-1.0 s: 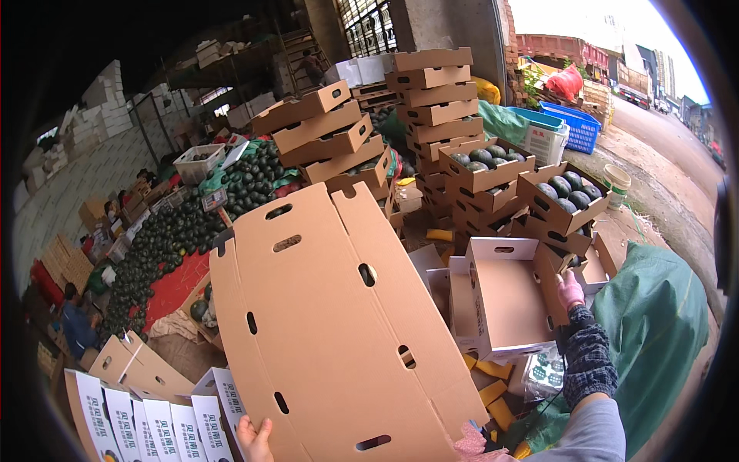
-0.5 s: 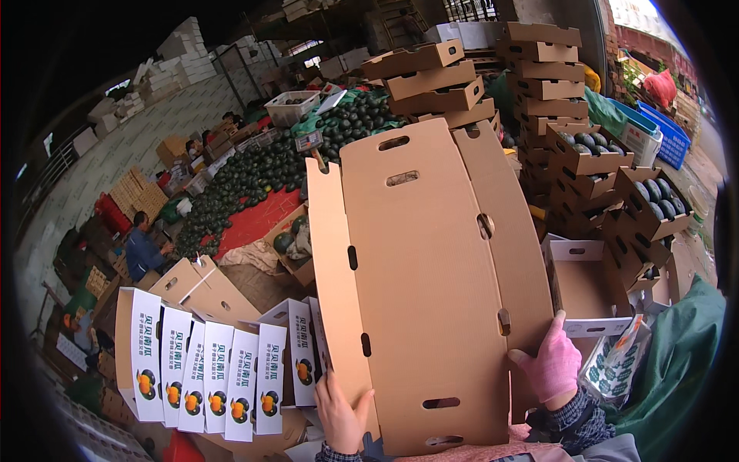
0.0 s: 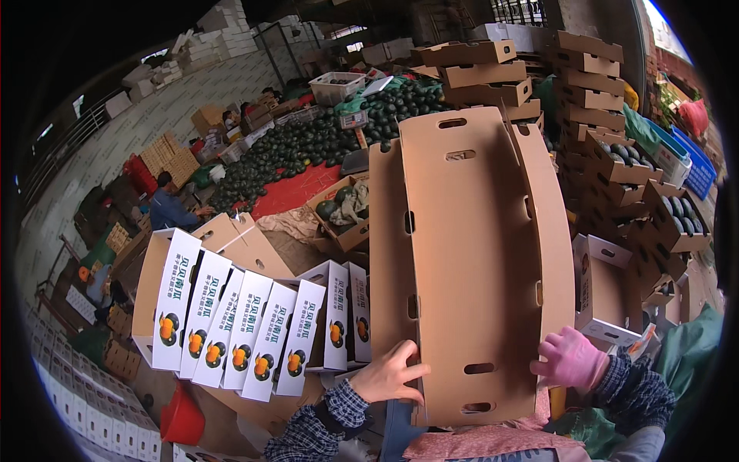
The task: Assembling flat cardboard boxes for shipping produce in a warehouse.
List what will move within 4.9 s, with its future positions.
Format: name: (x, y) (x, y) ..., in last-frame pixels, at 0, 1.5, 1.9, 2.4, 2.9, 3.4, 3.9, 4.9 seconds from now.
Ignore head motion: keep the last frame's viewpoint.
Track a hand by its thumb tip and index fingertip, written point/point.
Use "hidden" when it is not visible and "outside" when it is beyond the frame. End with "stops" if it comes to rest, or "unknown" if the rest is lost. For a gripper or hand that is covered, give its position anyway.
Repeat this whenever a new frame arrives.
foldable cardboard produce box: (473, 271) (471, 260) (474, 299) (471, 315) (481, 340) (479, 337) (458, 321) (604, 279)
foldable cardboard produce box: (390, 254) (390, 254) (390, 254) (390, 254) (390, 254) (390, 254) (390, 254) (464, 237)
left hand: (423, 398)/(427, 369) (454, 393)/(429, 346) (448, 412)/(457, 397) (401, 252)/(416, 253) (416, 301)/(413, 267) (421, 271)/(420, 252) (393, 261)/(381, 248) (404, 352)/(376, 328)
right hand: (544, 384)/(537, 364) (505, 390)/(518, 351) (523, 399)/(508, 391) (542, 228)/(527, 239) (578, 267)/(555, 262) (526, 256)/(518, 239) (511, 327)/(528, 293) (539, 341)/(553, 288)

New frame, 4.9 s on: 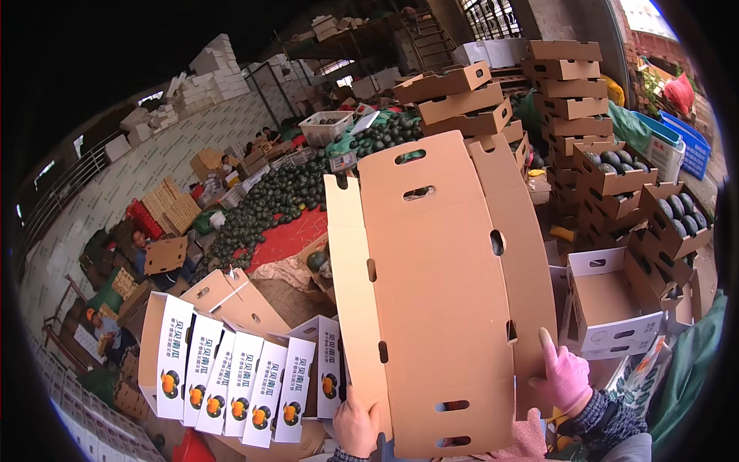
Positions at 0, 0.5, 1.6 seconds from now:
foldable cardboard produce box: (439, 295) (448, 341) (447, 306)
left hand: (389, 407)/(359, 386) (337, 404)/(324, 394) (433, 452)/(424, 428)
right hand: (530, 388)/(540, 335) (569, 339)/(580, 335) (492, 426)/(484, 407)

